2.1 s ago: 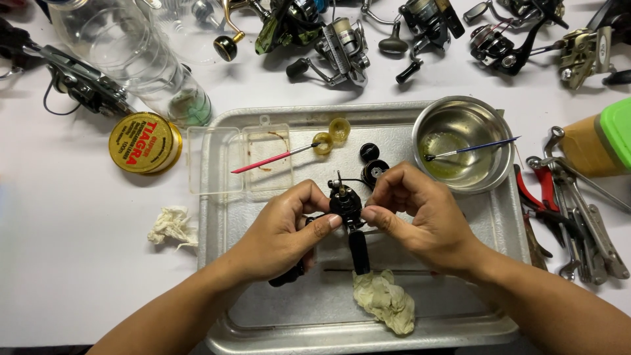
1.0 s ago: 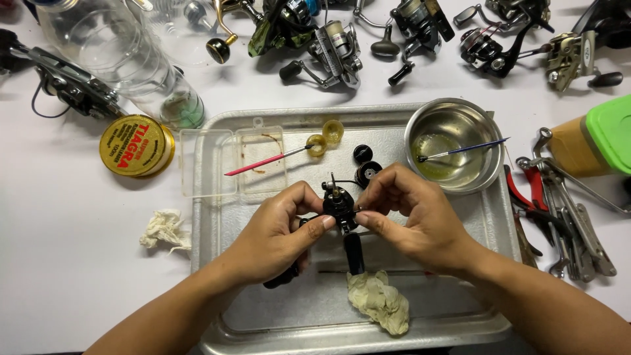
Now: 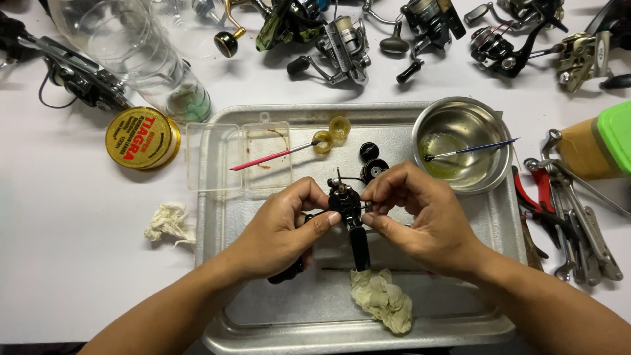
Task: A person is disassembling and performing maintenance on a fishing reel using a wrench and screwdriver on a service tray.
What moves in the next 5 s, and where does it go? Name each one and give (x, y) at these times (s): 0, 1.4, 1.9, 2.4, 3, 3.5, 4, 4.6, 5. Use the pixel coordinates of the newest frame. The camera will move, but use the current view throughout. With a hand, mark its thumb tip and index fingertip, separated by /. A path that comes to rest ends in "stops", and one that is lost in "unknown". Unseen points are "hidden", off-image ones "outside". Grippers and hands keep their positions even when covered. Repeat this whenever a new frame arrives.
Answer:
black fishing reel body: (350, 210) (349, 209) (349, 208) (348, 208) (349, 208) (345, 207) (313, 173) (330, 189) (355, 218)
black reel crank handle: (294, 264) (293, 264) (292, 263) (293, 263) (293, 263) (292, 260) (284, 232) (291, 248) (315, 240)
small handle screw cap: (366, 205) hidden (364, 205) (367, 204) (364, 205) (377, 190) (359, 225) (377, 214) hidden
left hand: (338, 216)/(323, 214) (338, 214)/(324, 215) (337, 214)/(324, 216) (337, 213)/(324, 215) (337, 215)/(325, 216) (334, 211)/(321, 212) (303, 178)/(310, 186) (320, 192)/(324, 191) (346, 228)/(340, 224)
right hand: (365, 219)/(378, 201) (362, 209)/(370, 205) (363, 218)/(372, 197) (364, 220)/(374, 196) (364, 213)/(369, 196) (375, 202)/(384, 190) (365, 229)/(370, 231) (370, 220)/(376, 196) (356, 241)/(355, 213)

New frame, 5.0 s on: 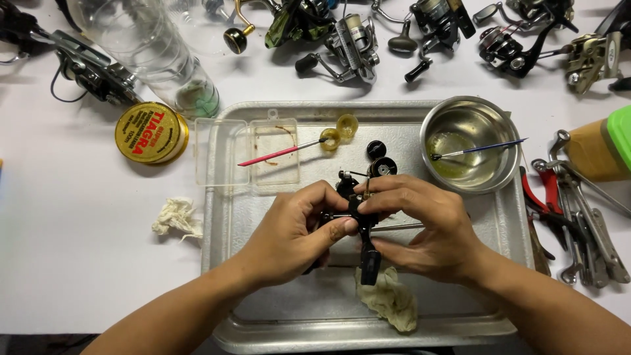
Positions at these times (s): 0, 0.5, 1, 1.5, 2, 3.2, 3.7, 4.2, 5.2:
black fishing reel body: (364, 215) (379, 214) (376, 215) (369, 217) (364, 237) (362, 239) (362, 230) (331, 201) (360, 226)
black reel crank handle: (323, 237) (325, 246) (320, 243) (320, 242) (327, 260) (330, 271) (330, 274) (305, 241) (324, 224)
left hand: (354, 225)/(348, 221) (338, 218)/(349, 212) (340, 218)/(348, 214) (339, 211)/(350, 209) (350, 234)/(360, 236) (329, 255)/(359, 243) (355, 249)/(362, 231) (324, 189)/(323, 211) (367, 260)/(356, 215)
right hand: (364, 238)/(364, 210) (376, 254)/(386, 208) (369, 250)/(381, 208) (362, 240)/(370, 201) (355, 260)/(367, 207) (351, 264)/(362, 209) (350, 262)/(365, 200) (415, 178)/(410, 168) (348, 252)/(357, 214)

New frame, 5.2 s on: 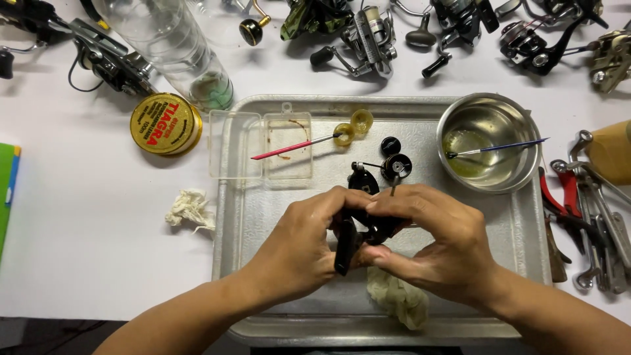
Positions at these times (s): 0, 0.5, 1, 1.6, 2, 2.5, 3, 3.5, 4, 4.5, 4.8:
black fishing reel body: (377, 223) (400, 209) (400, 216) (399, 219) (400, 209) (392, 215) (387, 221) (392, 218) (393, 213) (384, 213) (376, 219)
black reel crank handle: (340, 219) (360, 200) (359, 210) (361, 213) (360, 208) (340, 218) (347, 222) (349, 216) stops
left hand: (384, 257)/(372, 211) (355, 210)/(359, 198) (353, 219)/(359, 214) (353, 220)/(359, 210) (356, 217)/(359, 210) (368, 225)/(372, 206) (368, 231)/(368, 213) (360, 227)/(357, 209) (353, 219)/(351, 209) (329, 216)/(338, 230) (340, 218)/(337, 231)
right hand: (364, 248)/(374, 210) (383, 239)/(400, 201) (386, 251)/(398, 209) (385, 254)/(395, 212) (391, 240)/(404, 204) (385, 245)/(396, 208) (383, 248)/(392, 217) (384, 243)/(398, 209) (387, 244)/(396, 200) (395, 240)/(394, 197) (394, 243)/(388, 200)

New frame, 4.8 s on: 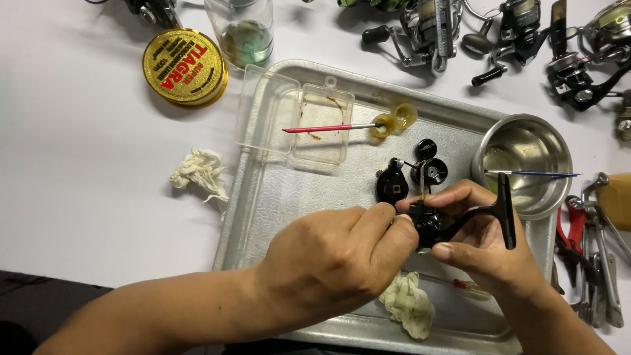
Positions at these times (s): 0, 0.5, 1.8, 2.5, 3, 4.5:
black fishing reel body: (428, 226) (436, 220) (426, 223) (427, 218) (425, 222) (510, 203)
black reel crank handle: (404, 216) (396, 210) (396, 216) (384, 210) (382, 214) (328, 176)
left hand: (404, 220)/(393, 234) (389, 220)/(376, 211) (392, 222)/(384, 217) (386, 224)/(387, 203) (398, 233)/(399, 208) (354, 192)/(349, 177)
right hand: (435, 253)/(430, 207) (427, 249)/(445, 203) (411, 255)/(428, 207) (415, 249)/(431, 204) (410, 254)/(430, 212) (490, 224)/(511, 181)

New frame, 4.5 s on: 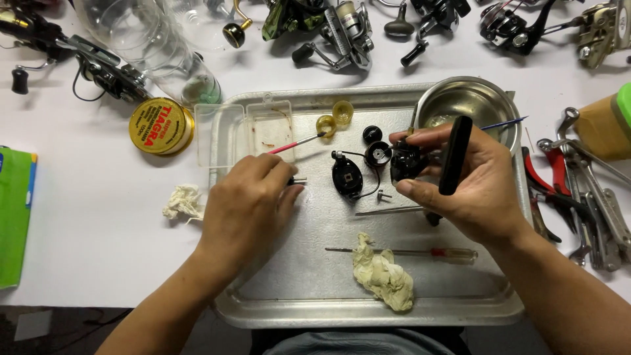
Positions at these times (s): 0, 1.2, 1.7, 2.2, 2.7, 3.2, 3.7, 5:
black fishing reel body: (412, 165) (414, 170) (405, 173) (374, 192) (300, 155) (306, 157) (251, 127) (307, 174)
small handle screw cap: (383, 195) (280, 206) (274, 203) (274, 203) (274, 203) (274, 203) (274, 203) hidden
black reel rotor with bail wire: (347, 177) (347, 177) (347, 177) (347, 177) (347, 177) (355, 165) (351, 154) (357, 156)
red-handled paintbrush: (293, 145) (289, 170) (266, 172) (266, 172) (266, 172) (266, 172) (266, 172) (283, 125)
left hand: (298, 190)/(289, 178) (280, 216)/(278, 197) (271, 206)/(268, 189) (342, 207)/(344, 168) (291, 149)/(293, 138) (302, 158)/(303, 141) (242, 130)/(248, 113) (313, 191)/(313, 153)
right hand: (399, 187)/(411, 145) (402, 201)/(433, 130) (395, 203)/(426, 132) (365, 228)/(394, 166) (347, 208)/(355, 177) (358, 184)/(357, 178) (347, 176)/(348, 168) (300, 129)/(319, 113)

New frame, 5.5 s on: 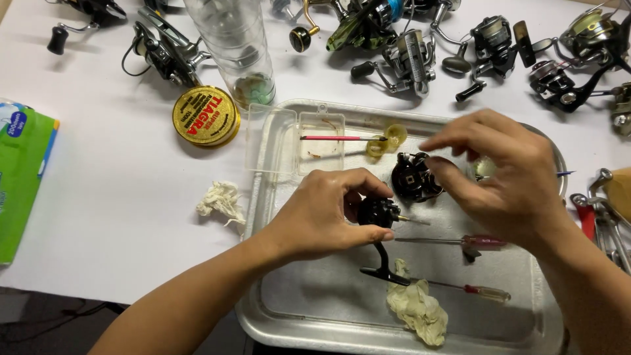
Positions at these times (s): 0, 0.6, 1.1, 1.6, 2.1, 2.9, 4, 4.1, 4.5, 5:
black fishing reel body: (377, 215) (401, 245) (415, 245) (384, 208) (377, 201) (370, 192) (373, 186) (373, 186) (373, 178) (370, 174)
long screwdriver with clear and red handle: (437, 283) (437, 283) (437, 283) (437, 283) (437, 283) (437, 283) (479, 277) (488, 271) (473, 268) (463, 264)
left hand: (390, 238)/(391, 200) (405, 265)/(397, 232) (405, 252)/(399, 228) (385, 209)/(387, 168) (373, 204)/(373, 172) (370, 190)/(361, 165) (368, 184)/(362, 166) (368, 184)/(363, 164) (363, 180)/(358, 160) (360, 179)/(353, 158)
right hand: (434, 161)/(431, 149) (410, 267)/(410, 235) (418, 260)/(423, 231) (489, 204)/(497, 196) (496, 247)/(495, 247) (497, 269)/(502, 264) (521, 302)/(515, 285) (536, 298)/(523, 283) (515, 299)/(503, 294) (501, 293)/(488, 290)

